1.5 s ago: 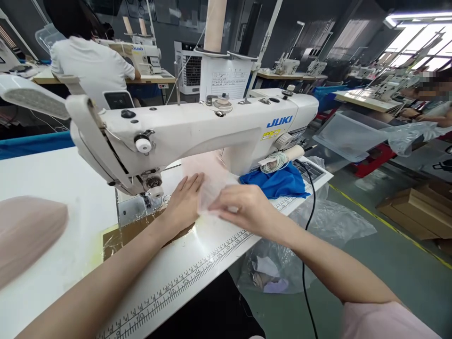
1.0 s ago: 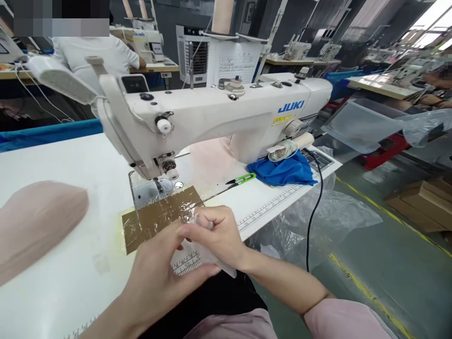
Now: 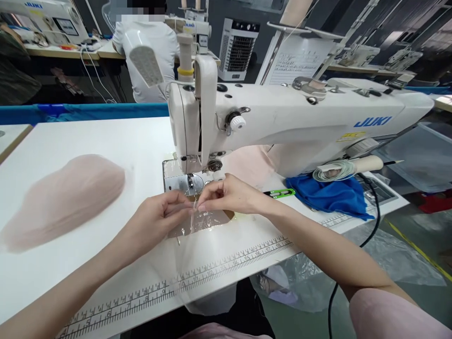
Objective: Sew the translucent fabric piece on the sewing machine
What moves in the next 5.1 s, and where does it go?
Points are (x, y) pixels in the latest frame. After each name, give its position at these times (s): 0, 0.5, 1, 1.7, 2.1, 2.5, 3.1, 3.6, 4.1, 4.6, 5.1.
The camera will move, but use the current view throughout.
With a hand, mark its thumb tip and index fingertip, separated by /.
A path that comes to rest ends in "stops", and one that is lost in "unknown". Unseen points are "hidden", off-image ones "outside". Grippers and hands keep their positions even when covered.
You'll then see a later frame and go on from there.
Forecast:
translucent pale pink fabric piece: (198, 250) (191, 236) (191, 235) (190, 234) (189, 234) (189, 234) (194, 240) (202, 223) (205, 219) (204, 215) (205, 215)
left hand: (194, 208)/(189, 215) (185, 203)/(188, 206) (186, 205)/(188, 208) (186, 202)/(189, 207) (187, 202)/(191, 207) (189, 205)/(185, 210) (188, 213)/(192, 215) (191, 208)/(192, 197) (191, 212)/(202, 202) (196, 212)/(198, 191) (197, 209)/(197, 190)
right hand: (198, 209)/(201, 210) (196, 201)/(193, 201) (197, 203)/(193, 204) (195, 204)/(192, 202) (197, 207)/(194, 204) (197, 205)/(191, 206) (201, 211)/(206, 218) (201, 196)/(198, 201) (207, 190)/(202, 194) (200, 193)/(204, 193) (200, 191)/(202, 189)

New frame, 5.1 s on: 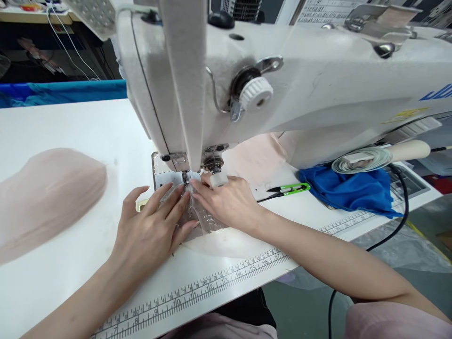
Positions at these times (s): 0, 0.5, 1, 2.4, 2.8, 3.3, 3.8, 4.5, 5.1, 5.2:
translucent pale pink fabric piece: (202, 221) (201, 218) (195, 215) (187, 193) (186, 197) (191, 206) (188, 204) (189, 195) stops
left hand: (193, 216)/(191, 192) (191, 213)/(190, 189) (191, 224)/(187, 201) (168, 198)/(185, 195) (186, 201)/(175, 219) (188, 227)/(188, 227) (178, 231)/(192, 219) (181, 207)/(190, 194) (178, 203)/(184, 197) (178, 203)/(187, 196)
right hand: (196, 192)/(199, 187) (197, 190)/(195, 182) (200, 208)/(204, 206) (206, 184)/(199, 191) (206, 186)/(200, 193) (213, 212)/(213, 222) (205, 213)/(205, 220) (200, 190)/(198, 195) (199, 194)/(197, 201) (199, 195)/(198, 201)

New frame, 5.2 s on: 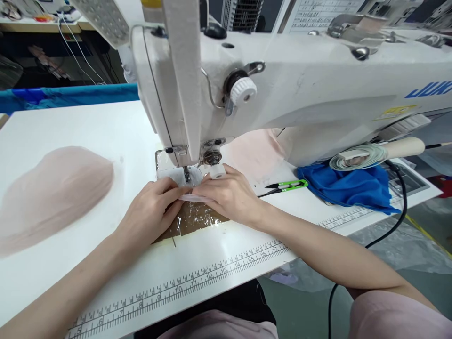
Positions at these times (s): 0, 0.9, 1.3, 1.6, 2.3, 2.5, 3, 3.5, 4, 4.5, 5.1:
translucent pale pink fabric piece: (188, 190) (186, 188) (189, 186) (188, 186) (187, 185) (187, 184) (187, 183) (184, 182) (182, 188) (185, 200) (193, 201)
left hand: (180, 196)/(188, 191) (184, 206)/(190, 197) (182, 197)/(189, 189) (177, 199)/(188, 192) (179, 195)/(187, 188) (180, 193)/(188, 187) (180, 191)/(187, 184) (184, 200)/(180, 188) (175, 201)/(170, 197) (177, 197)/(188, 186) (191, 209)/(193, 188)
right hand: (199, 189)/(198, 195) (202, 189)/(201, 199) (202, 184)/(197, 192) (199, 189)/(194, 192) (200, 185)/(194, 189) (201, 183)/(194, 188) (199, 181)/(195, 185) (203, 181)/(196, 182) (208, 186)/(192, 190) (202, 195)/(191, 197) (198, 189)/(197, 184)

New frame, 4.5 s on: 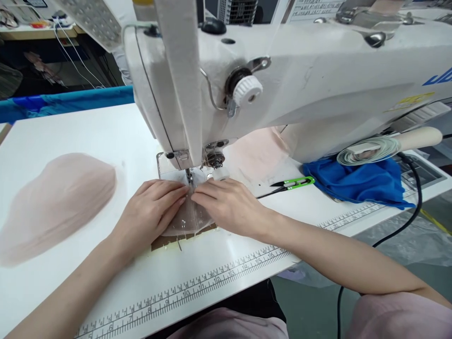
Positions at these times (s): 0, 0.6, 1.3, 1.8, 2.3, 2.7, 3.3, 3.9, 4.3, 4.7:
translucent pale pink fabric piece: (189, 203) (198, 204) (197, 200) (195, 202) (195, 200) (195, 198) (193, 191) (191, 185) (190, 182) (188, 179)
left hand: (180, 201)/(191, 189) (195, 213)/(196, 190) (196, 211)/(195, 189) (200, 237)/(197, 198) (186, 217)/(195, 198) (183, 217)/(194, 201) (187, 214)/(195, 200) (187, 213)/(193, 197) (186, 208)/(191, 191) (189, 212)/(190, 193)
right hand: (206, 197)/(195, 199) (202, 191)/(200, 186) (202, 191)/(198, 184) (204, 193)/(198, 194) (206, 198)/(205, 206) (205, 201)/(207, 209) (202, 197)/(198, 201) (201, 196)/(197, 198) (202, 192)/(198, 194) (203, 195)/(195, 192)

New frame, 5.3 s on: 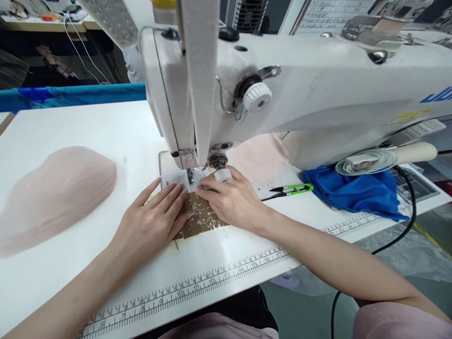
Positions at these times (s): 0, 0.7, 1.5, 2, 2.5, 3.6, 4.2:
translucent pale pink fabric piece: (188, 177) (182, 175) (187, 222) (185, 221) (190, 232) (191, 240) (195, 234)
left hand: (189, 213)/(189, 192) (187, 201)/(183, 176) (178, 202)/(156, 197) (182, 205)/(175, 208) (204, 232)/(177, 216) (188, 223)/(188, 225) (189, 216)/(190, 216)
right hand: (212, 191)/(197, 192) (211, 188)/(195, 187) (224, 187)/(205, 201) (198, 217)/(181, 189) (190, 213)/(199, 222) (196, 216)/(196, 220) (198, 213)/(196, 212)

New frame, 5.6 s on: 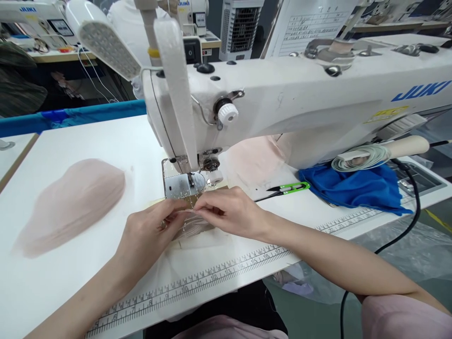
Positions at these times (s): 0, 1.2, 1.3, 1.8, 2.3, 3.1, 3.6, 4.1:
translucent pale pink fabric piece: (194, 232) (207, 224) (206, 223) (209, 217) (208, 214) (206, 206) (203, 201) (200, 190)
left hand: (185, 213)/(189, 208) (191, 217)/(203, 211) (191, 213)/(201, 207) (197, 213)/(198, 196) (198, 211)/(198, 194) (197, 210)/(198, 190) (192, 216)/(202, 199) (189, 191)/(192, 193)
right hand: (198, 208)/(197, 214) (208, 192)/(201, 197) (207, 193)/(200, 195) (202, 192)/(201, 188) (202, 191)/(202, 188) (203, 188)/(201, 183) (216, 204)/(216, 214) (215, 184)/(209, 189)

